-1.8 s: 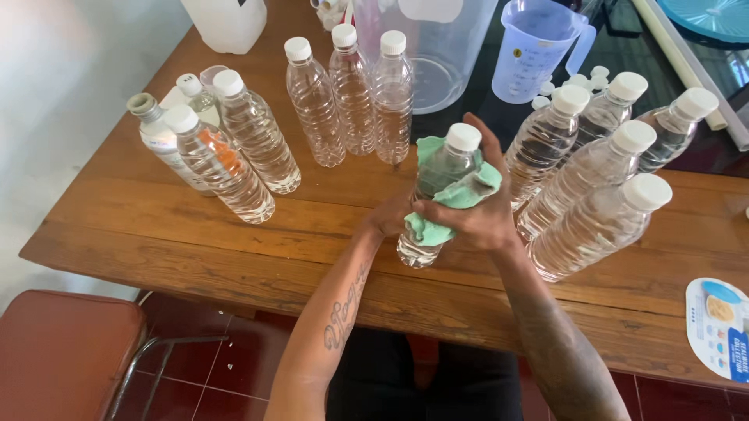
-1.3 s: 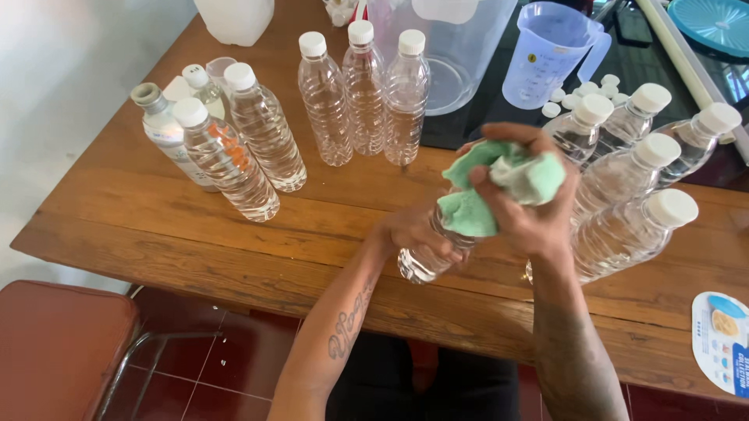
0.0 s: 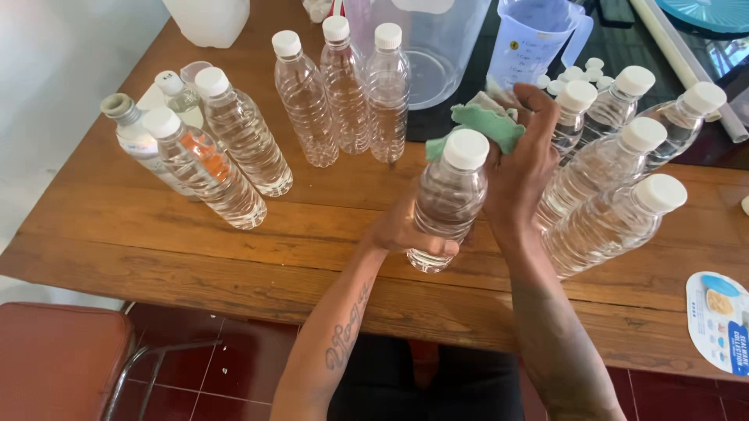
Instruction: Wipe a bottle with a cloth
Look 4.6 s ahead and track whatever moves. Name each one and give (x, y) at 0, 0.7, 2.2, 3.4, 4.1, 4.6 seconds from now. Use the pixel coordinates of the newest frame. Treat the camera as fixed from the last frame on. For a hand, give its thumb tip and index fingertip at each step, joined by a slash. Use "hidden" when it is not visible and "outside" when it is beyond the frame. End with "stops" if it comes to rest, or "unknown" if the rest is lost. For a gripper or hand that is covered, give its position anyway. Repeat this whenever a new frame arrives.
clear water bottle with white cap: (446, 203) (431, 177) (435, 183) (436, 185) (442, 192) (443, 178)
light green cloth: (486, 124) (484, 148) (471, 145) (473, 118) (470, 138) (478, 153)
left hand: (459, 255)/(477, 198) (457, 214)/(459, 163) (466, 229)/(480, 141) (461, 229)/(466, 198) (463, 222)/(456, 191) (464, 218)/(434, 146)
right hand: (492, 125)/(522, 85) (493, 127)/(555, 96) (479, 150)/(494, 99) (444, 169)/(435, 135) (459, 145)/(451, 138) (504, 138)/(491, 118)

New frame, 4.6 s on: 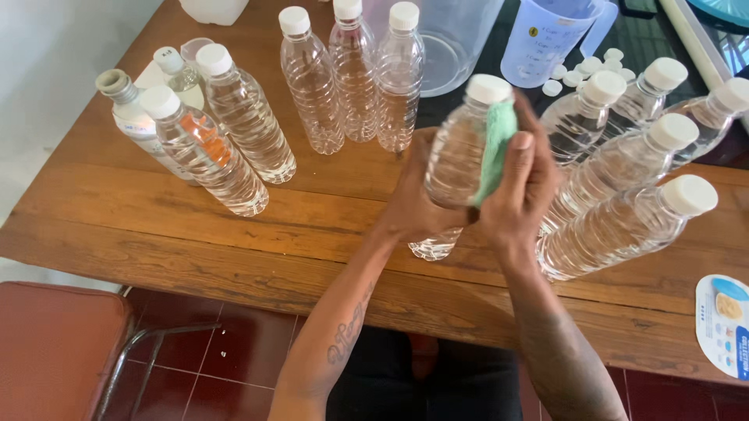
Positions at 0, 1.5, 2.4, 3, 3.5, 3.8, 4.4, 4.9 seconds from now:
clear water bottle with white cap: (455, 171) (420, 143) (456, 163) (459, 159) (468, 178) (429, 151) (467, 166) (450, 170)
light green cloth: (496, 146) (455, 161) (493, 142) (492, 149) (513, 129) (462, 159) (508, 141) (488, 145)
left hand: (477, 213)/(447, 137) (437, 154)/(403, 129) (499, 216)/(450, 126) (470, 161)/(477, 117) (488, 189)/(471, 128) (437, 148)/(430, 112) (457, 165)/(489, 142) (484, 232)/(445, 118)
right hand: (527, 131)/(512, 108) (455, 170)/(466, 118) (503, 137)/(485, 100) (494, 156)/(521, 105) (516, 140)/(534, 79) (455, 156)/(455, 113) (509, 155)/(529, 103) (490, 153)/(489, 106)

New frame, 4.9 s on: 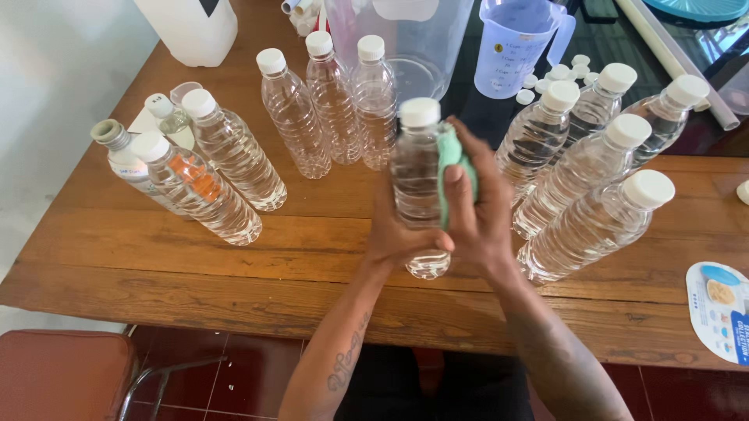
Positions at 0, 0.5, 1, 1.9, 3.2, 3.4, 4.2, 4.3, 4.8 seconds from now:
clear water bottle with white cap: (421, 187) (435, 212) (441, 207) (447, 214) stops
light green cloth: (452, 161) (471, 155) (483, 157) (489, 180) stops
left hand: (461, 242)/(415, 139) (469, 274)/(466, 189) (468, 237)/(450, 183) (475, 221)/(450, 186) (471, 222)/(449, 186) (472, 226)/(449, 185) (477, 226)/(458, 187) (475, 225)/(452, 187) (477, 226)/(452, 183)
right hand: (453, 169)/(449, 126) (449, 152)/(452, 121) (468, 138)/(458, 136) (476, 165)/(467, 172) (481, 164)/(473, 169) (476, 165)/(470, 170) stops

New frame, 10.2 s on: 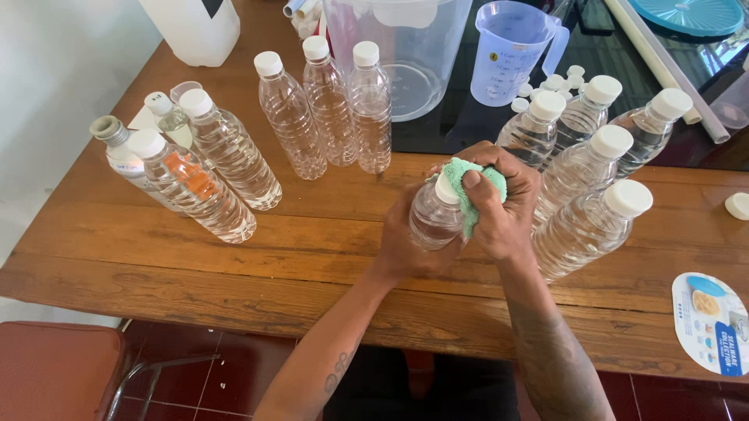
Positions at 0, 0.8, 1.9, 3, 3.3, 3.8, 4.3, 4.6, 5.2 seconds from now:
left hand: (461, 229)/(439, 193) (467, 218)/(438, 193) (467, 224)/(437, 195) (473, 222)/(443, 193) (471, 213)/(441, 195) (473, 228)/(441, 192) (474, 225)/(443, 191) (471, 229)/(439, 195) (473, 221)/(438, 190)

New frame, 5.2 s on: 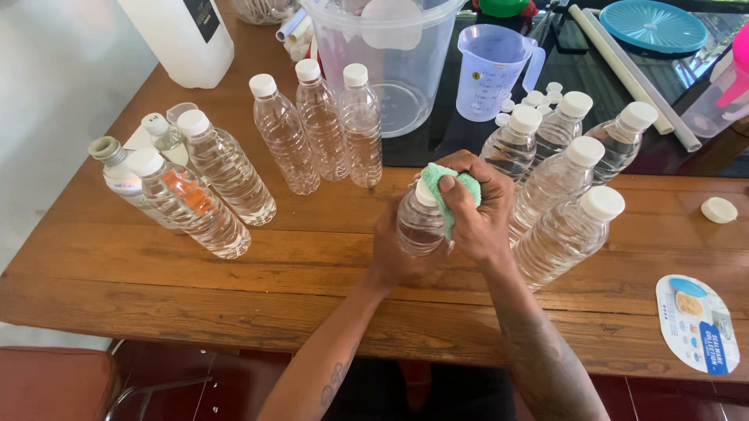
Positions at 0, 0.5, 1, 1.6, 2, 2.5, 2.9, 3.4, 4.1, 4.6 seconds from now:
clear water bottle with white cap: (421, 222) (416, 214) (400, 228) (415, 218) (420, 214) stops
light green cloth: (448, 191) (444, 190) (401, 180) (436, 188) (446, 231) stops
left hand: (461, 228)/(426, 200) (452, 225)/(419, 201) (437, 233)/(410, 197) (441, 230)/(415, 194) (445, 252)/(403, 184) (441, 249)/(411, 192) (442, 244)/(413, 196) stops
right hand: (441, 173)/(435, 182) (448, 170)/(428, 175) (384, 179)/(382, 176) (437, 162)/(413, 170) (437, 173)/(429, 197) (429, 180)/(435, 205) (426, 180)/(429, 202) (426, 182)/(428, 203) (423, 182)/(425, 203) (431, 181)/(432, 203)

